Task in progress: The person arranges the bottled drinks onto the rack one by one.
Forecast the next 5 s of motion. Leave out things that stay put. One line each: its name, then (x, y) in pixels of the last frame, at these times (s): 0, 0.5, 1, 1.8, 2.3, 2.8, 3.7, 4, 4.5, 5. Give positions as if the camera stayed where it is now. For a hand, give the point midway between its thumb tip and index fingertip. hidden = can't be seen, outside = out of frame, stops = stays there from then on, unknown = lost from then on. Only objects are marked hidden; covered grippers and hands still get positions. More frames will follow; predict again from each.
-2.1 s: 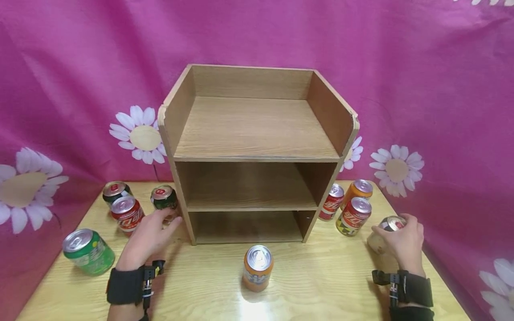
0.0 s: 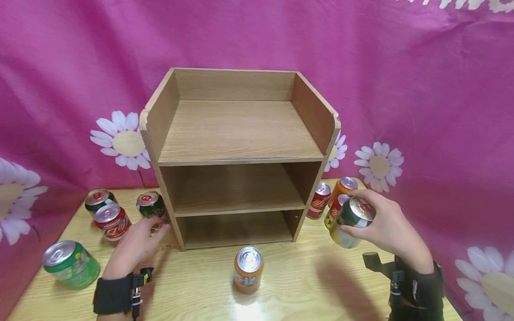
dark green and white kvass can: (352, 222) (321, 203) (301, 172) (277, 131) (273, 126) (268, 123) (248, 122) (239, 122) (223, 122) (214, 121)
right hand: (343, 210) (313, 194) (293, 165) (272, 119) (273, 111) (265, 123) (242, 126) (235, 127) (219, 128) (208, 130)

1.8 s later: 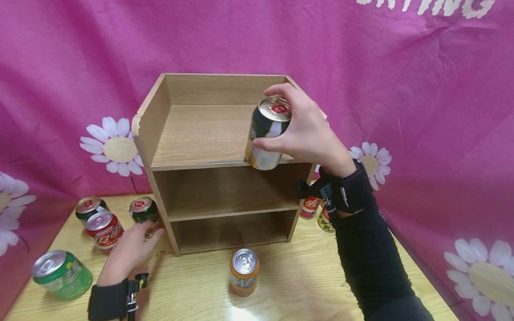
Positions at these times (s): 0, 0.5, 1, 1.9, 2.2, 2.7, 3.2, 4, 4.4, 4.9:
dark green and white kvass can: (268, 134) (264, 129) (259, 126) (239, 125) (231, 125) (215, 126) (206, 125) (185, 125) stops
right hand: (263, 122) (264, 114) (257, 126) (234, 130) (227, 130) (211, 132) (200, 134) (183, 132) (180, 134) (184, 138)

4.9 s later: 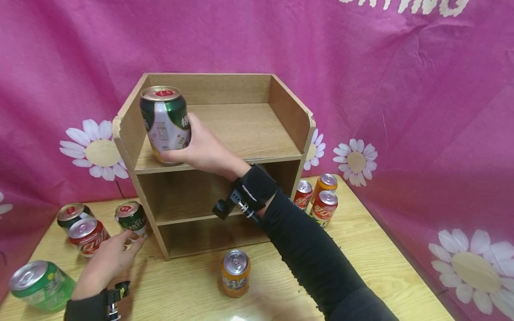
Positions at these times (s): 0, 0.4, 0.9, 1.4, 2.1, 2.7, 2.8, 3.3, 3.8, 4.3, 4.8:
dark green and white kvass can: (166, 125) (165, 124) (165, 124) (165, 123) (164, 123) (161, 123) (161, 123) (160, 124) (158, 123) stops
right hand: (169, 139) (171, 138) (176, 136) (174, 136) (172, 137) (168, 137) (167, 137) (172, 135) (168, 137) (167, 138) (203, 141)

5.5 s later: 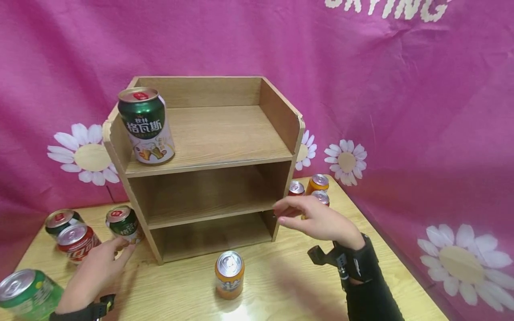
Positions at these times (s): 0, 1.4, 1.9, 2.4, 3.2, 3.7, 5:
green Sprite can: (32, 295) hidden (36, 292) (51, 283) (76, 267) (125, 258) (200, 145)
right hand: (277, 215) (286, 227) (285, 228) (283, 229) (283, 228) (280, 236) (277, 239)

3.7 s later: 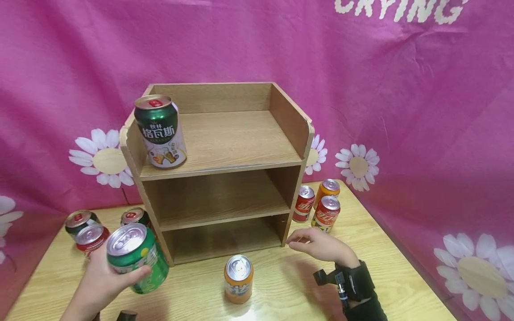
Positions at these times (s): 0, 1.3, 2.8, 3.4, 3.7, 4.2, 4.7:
green Sprite can: (138, 259) (211, 149) (223, 129) stops
left hand: (155, 246) (224, 136) (232, 128) (231, 129) stops

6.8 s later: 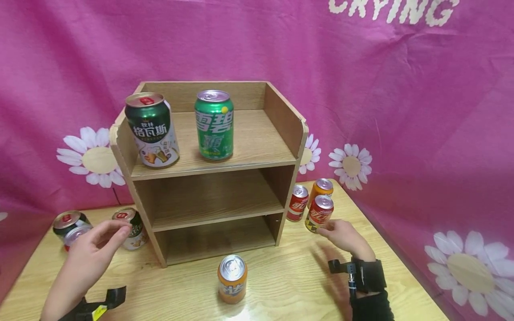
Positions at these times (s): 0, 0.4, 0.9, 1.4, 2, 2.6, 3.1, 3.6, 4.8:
red and yellow Coca-Cola can: (319, 214) (319, 214) (319, 215) (320, 217) (319, 220) (323, 213) (320, 212) (311, 182) (267, 128)
left hand: (139, 224) (118, 225) stops
right hand: (318, 228) (326, 207) (322, 203) (321, 207) (317, 211) (318, 200) (316, 197) (308, 168) (268, 109)

